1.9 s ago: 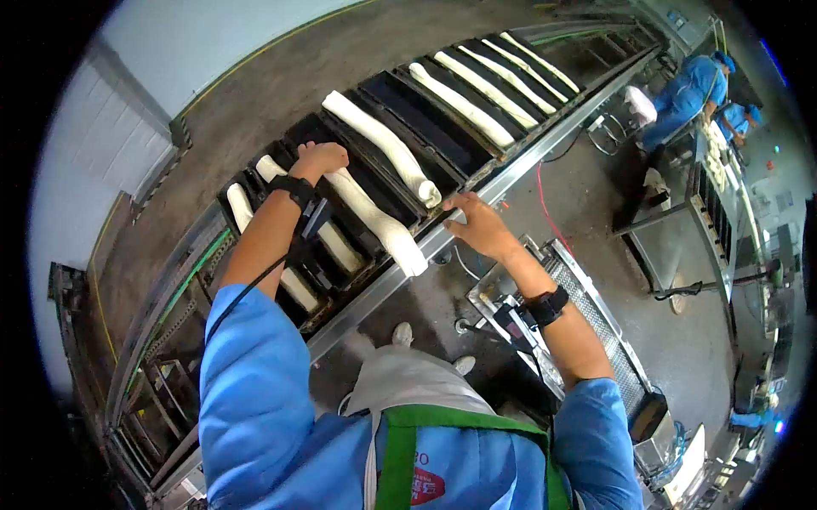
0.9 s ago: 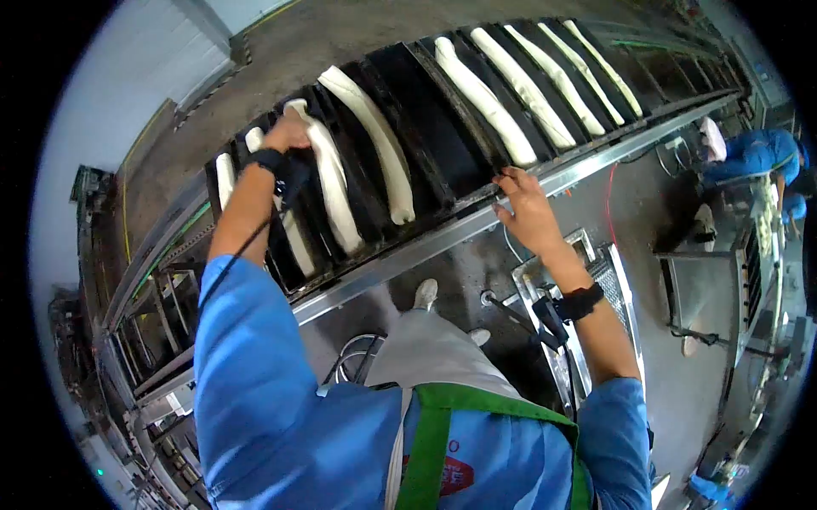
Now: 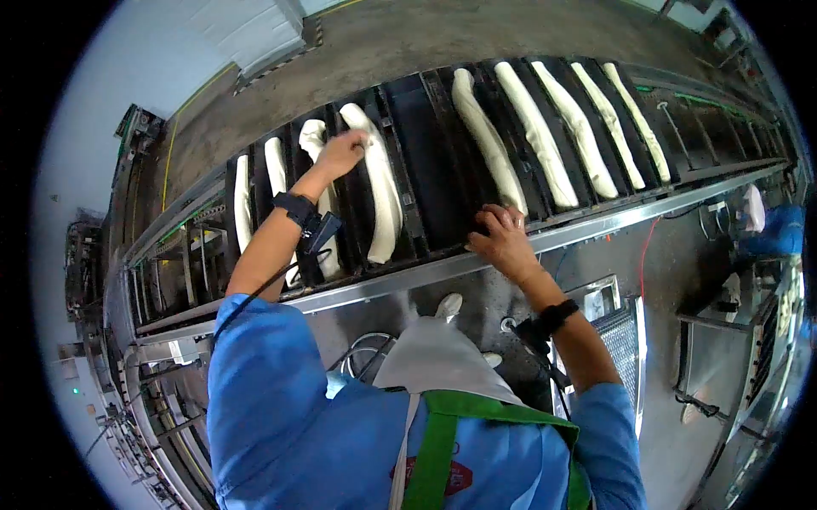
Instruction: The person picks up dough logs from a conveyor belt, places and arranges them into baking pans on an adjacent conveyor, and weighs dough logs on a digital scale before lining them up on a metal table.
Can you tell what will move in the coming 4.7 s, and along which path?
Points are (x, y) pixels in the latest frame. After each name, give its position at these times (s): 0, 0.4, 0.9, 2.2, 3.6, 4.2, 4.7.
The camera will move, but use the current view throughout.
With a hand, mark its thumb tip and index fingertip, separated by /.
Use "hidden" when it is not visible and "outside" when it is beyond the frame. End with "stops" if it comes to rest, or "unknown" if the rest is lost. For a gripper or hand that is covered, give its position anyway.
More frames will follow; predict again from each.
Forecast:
dough log: (323, 198) (324, 199) (386, 147) (386, 147) hidden hidden hidden
dough log: hidden hidden hidden hidden (600, 437) (587, 408) (631, 442)
left hand: (358, 148)/(360, 136) (317, 139)/(319, 133) (428, 183)/(433, 176) (381, 198)/(384, 191) (572, 347)/(584, 341) (530, 331)/(542, 321) (558, 306)/(567, 300)
right hand: (475, 247)/(478, 240) (455, 239)/(458, 234) (564, 304)/(572, 290) (545, 324)/(578, 311) (477, 483)/(484, 494) (575, 394)/(591, 383) (609, 465)/(623, 462)

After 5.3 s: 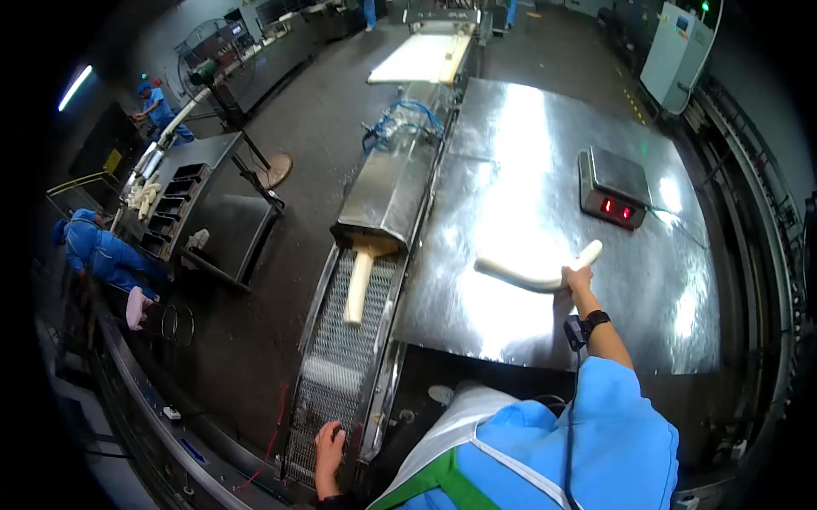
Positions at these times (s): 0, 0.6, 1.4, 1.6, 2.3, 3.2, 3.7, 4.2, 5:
dough log: (543, 280) (502, 240) (513, 288) (540, 293) (505, 254) stops
dough log: (359, 286) (359, 286) (334, 341) (335, 351) (430, 342) (621, 147) (619, 158) (621, 159) (499, 261)
dough log: hidden hidden hidden (382, 289) (382, 289) (366, 283) (343, 296) (340, 333) (518, 278)
left hand: (341, 435)/(337, 425) (350, 439)/(344, 429) (335, 399)/(314, 388) (337, 398)/(318, 389) (445, 365)/(428, 337) (364, 316)/(347, 298) (337, 345)/(320, 327) (331, 374)/(323, 370) (522, 295)/(508, 289)
right hand: (563, 269)/(579, 263) (493, 218)/(485, 211) (506, 320)/(500, 314) (540, 315)/(543, 284) (484, 354)/(464, 314) (630, 168)/(629, 150) (632, 154)/(635, 142) (620, 143)/(626, 141) (532, 285)/(524, 260)

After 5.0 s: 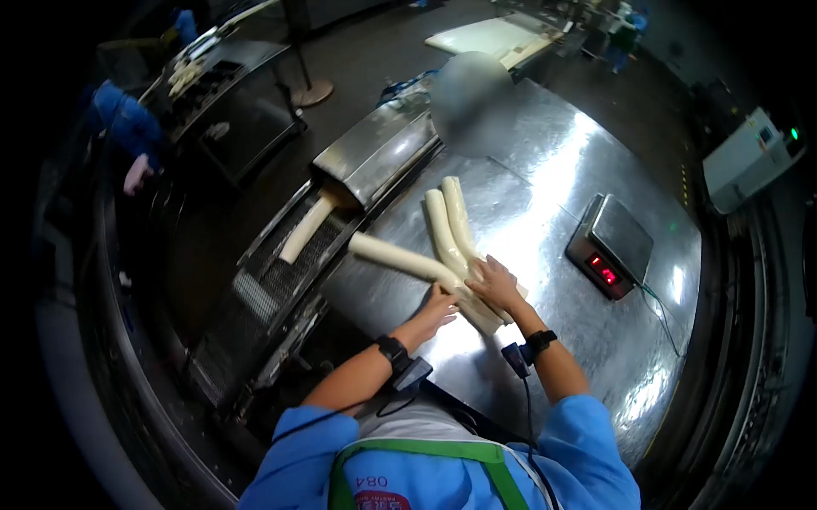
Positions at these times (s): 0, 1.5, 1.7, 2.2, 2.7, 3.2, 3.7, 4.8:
dough log: (448, 249) (393, 293) (453, 277) stops
dough log: (306, 229) (263, 267) (253, 279) (238, 331) (237, 356) (402, 289) (431, 293) (427, 285)
dough log: hidden (219, 309) (219, 309) (219, 309) (219, 309) (219, 309) (225, 315) (400, 280)
left hand: (454, 292)/(447, 281) (228, 330)/(219, 307) (221, 339)/(212, 316) (226, 387)/(211, 372) (231, 363)/(233, 341) (285, 305)/(272, 284) (262, 337)/(251, 323) (307, 315)/(306, 301)
right hand: (470, 287)/(475, 260) (408, 340)/(422, 315) (408, 334)/(423, 310) (464, 336)/(473, 315) (469, 339)/(481, 319) (443, 320)/(451, 295) (404, 291)/(400, 282) (454, 325)/(465, 294)

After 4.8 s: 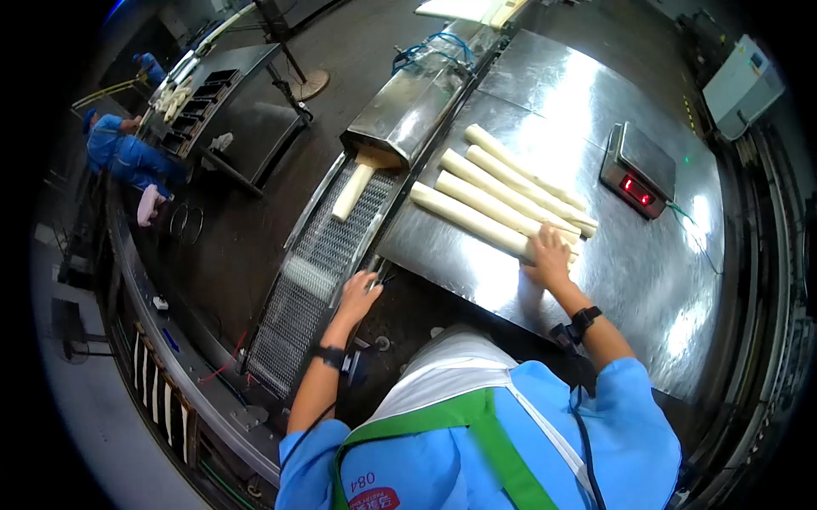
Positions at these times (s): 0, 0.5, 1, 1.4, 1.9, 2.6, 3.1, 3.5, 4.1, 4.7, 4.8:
dough log: (483, 224) (477, 223) (501, 263) (488, 249) stops
dough log: (352, 191) (352, 191) (352, 191) (311, 305) (307, 308) (520, 259) (495, 245) (487, 244) (490, 246) (492, 269) (492, 269)
dough log: hidden hidden hidden hidden (320, 246) (320, 246) (320, 246) (307, 266) (394, 262) (487, 266) (497, 271)
left hand: (379, 289)/(374, 275) (307, 352)/(303, 344) (327, 345)/(314, 333) (310, 338)/(283, 330) (327, 312)/(327, 298) (392, 303)/(387, 290) (337, 318)/(323, 303) (328, 299)/(307, 278) (443, 292)/(427, 262) (353, 352)/(349, 340) (334, 366)/(330, 356)
right hand: (526, 269)/(531, 236) (510, 235)/(508, 199) (467, 249)/(459, 236) (438, 305)/(434, 272) (523, 294)/(523, 267) (526, 267)/(514, 244) (501, 245)/(487, 227) (506, 254)/(494, 227) (501, 246)/(500, 223) (532, 287)/(530, 266) (538, 291)/(536, 270)

